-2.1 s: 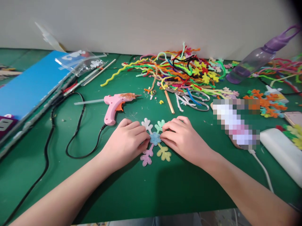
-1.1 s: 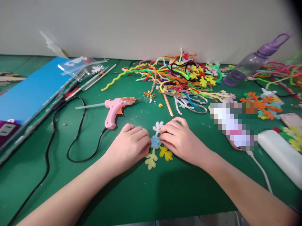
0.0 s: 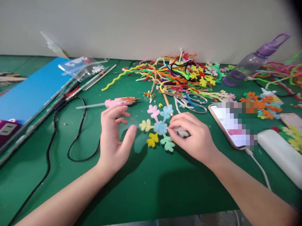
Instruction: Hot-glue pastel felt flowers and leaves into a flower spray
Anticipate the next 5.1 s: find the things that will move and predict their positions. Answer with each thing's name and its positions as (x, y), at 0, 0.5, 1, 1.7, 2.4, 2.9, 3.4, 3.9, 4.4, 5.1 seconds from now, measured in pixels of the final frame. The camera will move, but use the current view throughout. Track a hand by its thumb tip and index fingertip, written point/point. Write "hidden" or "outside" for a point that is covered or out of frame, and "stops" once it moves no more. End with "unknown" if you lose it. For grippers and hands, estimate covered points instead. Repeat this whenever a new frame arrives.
pastel felt flower spray: (160, 128) (155, 129) (152, 128) (152, 128) (153, 129) (157, 132) (159, 133) (154, 129) (154, 132) (155, 133)
left hand: (136, 126)/(133, 110) (153, 132)/(151, 128) (151, 131)/(147, 127) (151, 130)/(147, 127) (154, 132)/(150, 129) (158, 138)/(156, 132) (154, 133)/(152, 133) (152, 131)/(149, 127) (153, 134)/(148, 130) (152, 132)/(153, 132)
right hand: (172, 131)/(170, 132) (167, 133)/(166, 125) (166, 126)/(166, 129) (171, 121)/(166, 127) (167, 125)/(168, 132) (160, 136)/(159, 133) (161, 135)/(162, 135) (164, 127)/(162, 127) (165, 127)/(165, 129) (167, 127)/(166, 122)

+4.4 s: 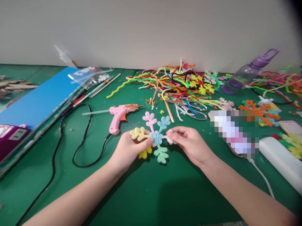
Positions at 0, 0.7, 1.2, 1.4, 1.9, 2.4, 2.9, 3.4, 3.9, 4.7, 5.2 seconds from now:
pastel felt flower spray: (156, 138) (158, 140) (157, 140) (157, 139) (160, 144) (159, 144) (160, 145) (162, 146) (162, 146) (161, 143) (159, 139)
left hand: (156, 140)/(151, 136) (156, 139)/(156, 138) (157, 140)/(155, 140) (156, 139)/(154, 140) (154, 139)/(147, 118) (162, 155)/(160, 130) (161, 154)/(160, 129) (161, 178)/(162, 148) (164, 169)/(162, 148) (148, 133)/(151, 124) (159, 141)/(156, 136)
right hand: (168, 134)/(167, 136) (169, 134)/(168, 129) (168, 134)/(169, 137) (167, 134)/(167, 136) (174, 133)/(174, 118) (155, 164)/(159, 128) (155, 165)/(159, 128) (168, 186)/(164, 151) (164, 181)/(162, 149) (162, 147)/(159, 138) (165, 144)/(172, 129)

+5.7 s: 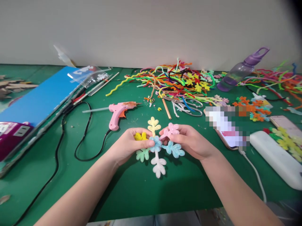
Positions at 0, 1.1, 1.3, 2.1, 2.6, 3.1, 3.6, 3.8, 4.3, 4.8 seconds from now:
left hand: (156, 145)/(152, 138) (156, 137)/(152, 136) (157, 141)/(154, 137) (158, 146)/(154, 142) (156, 139)/(154, 123) (157, 139)/(152, 115) (167, 161)/(158, 123) (167, 160)/(158, 122) (164, 154)/(160, 127) (146, 130)/(147, 111)
right hand: (169, 138)/(164, 137) (159, 139)/(165, 139) (159, 137)/(163, 136) (161, 144)/(162, 141) (173, 121)/(170, 114) (146, 157)/(150, 126) (153, 152)/(154, 123) (160, 142)/(162, 117) (165, 134)/(161, 116) (147, 158)/(141, 146)

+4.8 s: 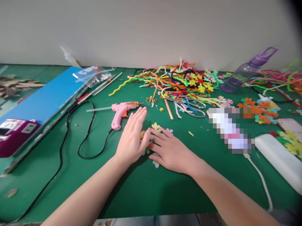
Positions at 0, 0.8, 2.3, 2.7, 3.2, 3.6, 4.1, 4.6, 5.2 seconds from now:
pastel felt flower spray: (156, 144) (159, 139) (157, 125) (157, 134) stops
left hand: (148, 130)/(149, 111) (144, 124)/(147, 113) (143, 119)/(140, 116) (150, 123)/(149, 122) (154, 130)/(152, 131) (155, 131)/(153, 132) (156, 133)/(155, 135) stops
right hand: (149, 158)/(143, 146) (160, 142)/(154, 136) (172, 121)/(165, 121) (161, 134)/(161, 128) (161, 133)/(159, 127) (158, 136)/(157, 133) (158, 136)/(156, 134) (159, 135)/(158, 137) (159, 134)/(156, 133)

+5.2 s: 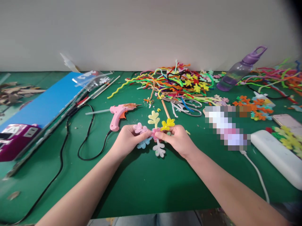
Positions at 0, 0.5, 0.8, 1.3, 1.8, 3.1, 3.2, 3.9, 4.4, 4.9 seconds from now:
pastel felt flower spray: (155, 134) (155, 136) (155, 136) (155, 137) (155, 136) (157, 134) (157, 134) (157, 133) (161, 131) (159, 128)
left hand: (152, 132)/(150, 135) (152, 135)/(150, 138) (153, 137)/(149, 140) (153, 139)/(152, 139) (153, 138)/(151, 140) (154, 136)/(153, 134) (155, 137)/(154, 134) (157, 136)/(154, 135) (155, 132)/(154, 130) (155, 134)/(155, 130)
right hand: (155, 133)/(153, 132) (155, 136)/(155, 140) (154, 137)/(154, 141) (155, 136)/(155, 140) (155, 136)/(157, 142) (158, 133)/(155, 134) (158, 133)/(156, 135) (158, 131)/(157, 137) (160, 130)/(160, 130) (159, 129)/(158, 128)

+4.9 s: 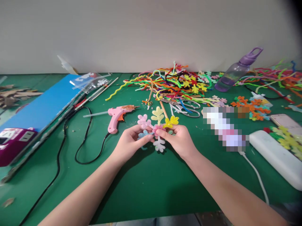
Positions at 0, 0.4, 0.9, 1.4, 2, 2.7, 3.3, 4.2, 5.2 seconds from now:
pastel felt flower spray: (157, 131) (154, 133) (152, 137) (156, 130) (152, 136) (153, 136) (153, 137) (152, 138) (151, 136)
left hand: (153, 136)/(153, 132) (151, 133)/(150, 135) (151, 136)/(152, 138) (128, 123)/(136, 114) (159, 149)/(151, 124) (160, 149)/(152, 125) (160, 150)/(152, 126) (145, 137)/(149, 134) (146, 139)/(148, 138)
right hand: (157, 131)/(156, 130) (155, 136)/(153, 132) (155, 138)/(153, 133) (163, 134)/(159, 132) (158, 137)/(151, 124) (153, 142)/(152, 124) (153, 143)/(152, 125) (160, 136)/(158, 137) (161, 134)/(156, 132)

